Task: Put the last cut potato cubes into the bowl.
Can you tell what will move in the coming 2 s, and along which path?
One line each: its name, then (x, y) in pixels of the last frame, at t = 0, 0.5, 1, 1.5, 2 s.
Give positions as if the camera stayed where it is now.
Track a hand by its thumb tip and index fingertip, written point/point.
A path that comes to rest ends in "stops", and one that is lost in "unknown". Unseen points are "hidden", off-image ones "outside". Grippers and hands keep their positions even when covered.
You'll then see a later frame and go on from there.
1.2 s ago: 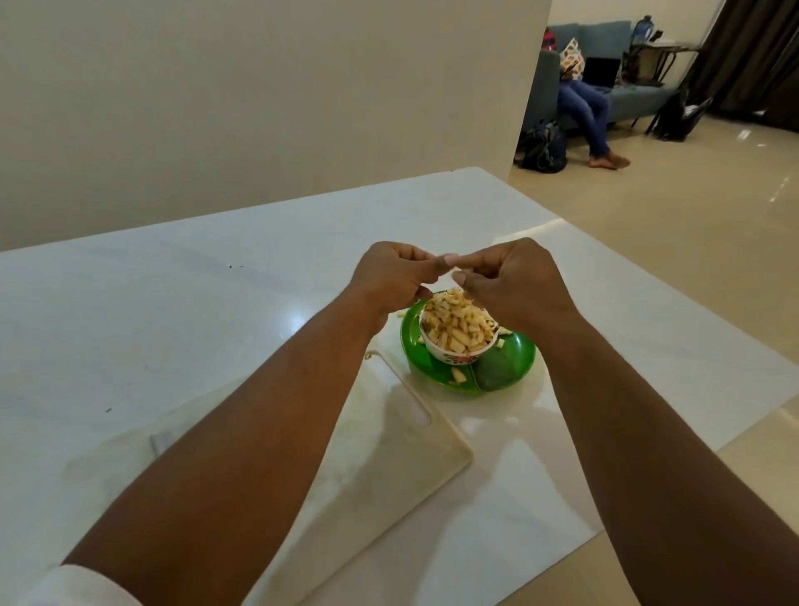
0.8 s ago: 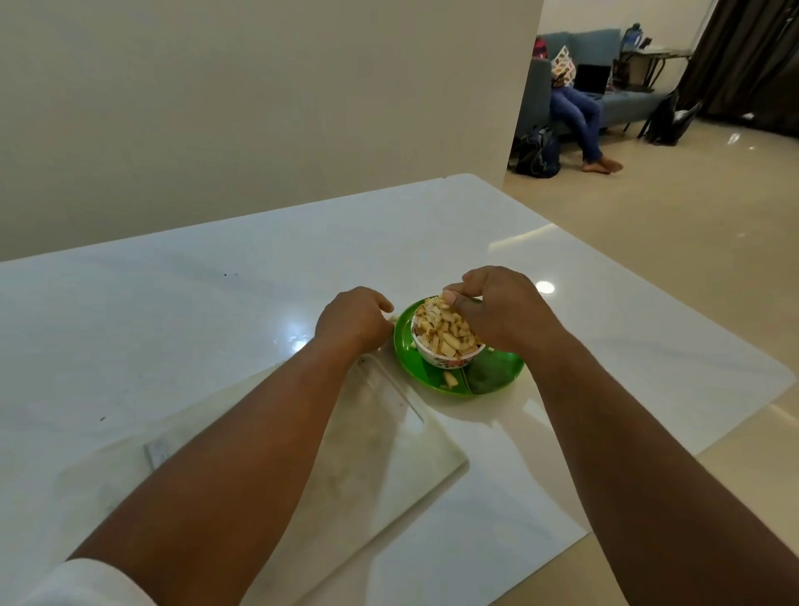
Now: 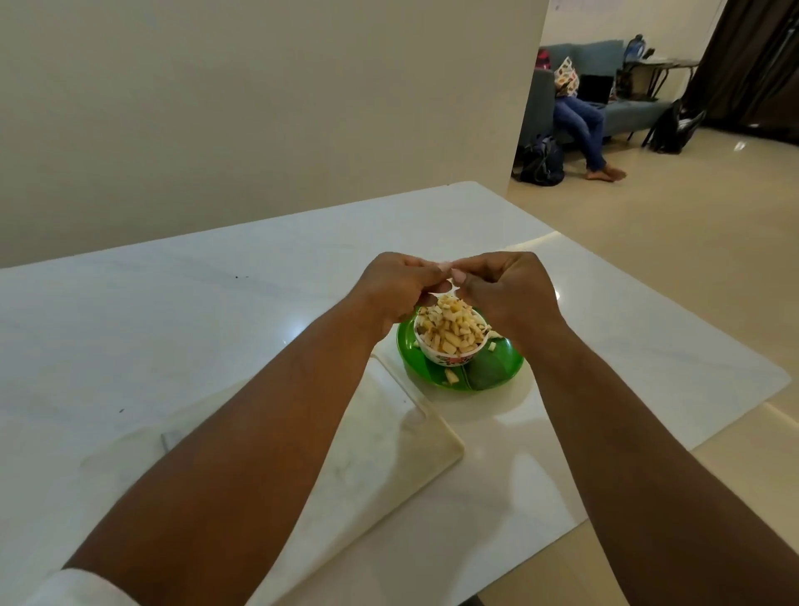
white plastic cutting board: (325, 465) (325, 465) (255, 466) (256, 442) (251, 446)
left hand: (446, 264)/(447, 275) (353, 323)/(344, 340) (243, 498)/(190, 450) (224, 471)/(191, 420) (223, 472)/(190, 421)
right hand: (456, 272)/(453, 261) (453, 293)/(450, 296) (300, 464)/(288, 426) (290, 442)/(282, 406) (289, 439)/(279, 406)

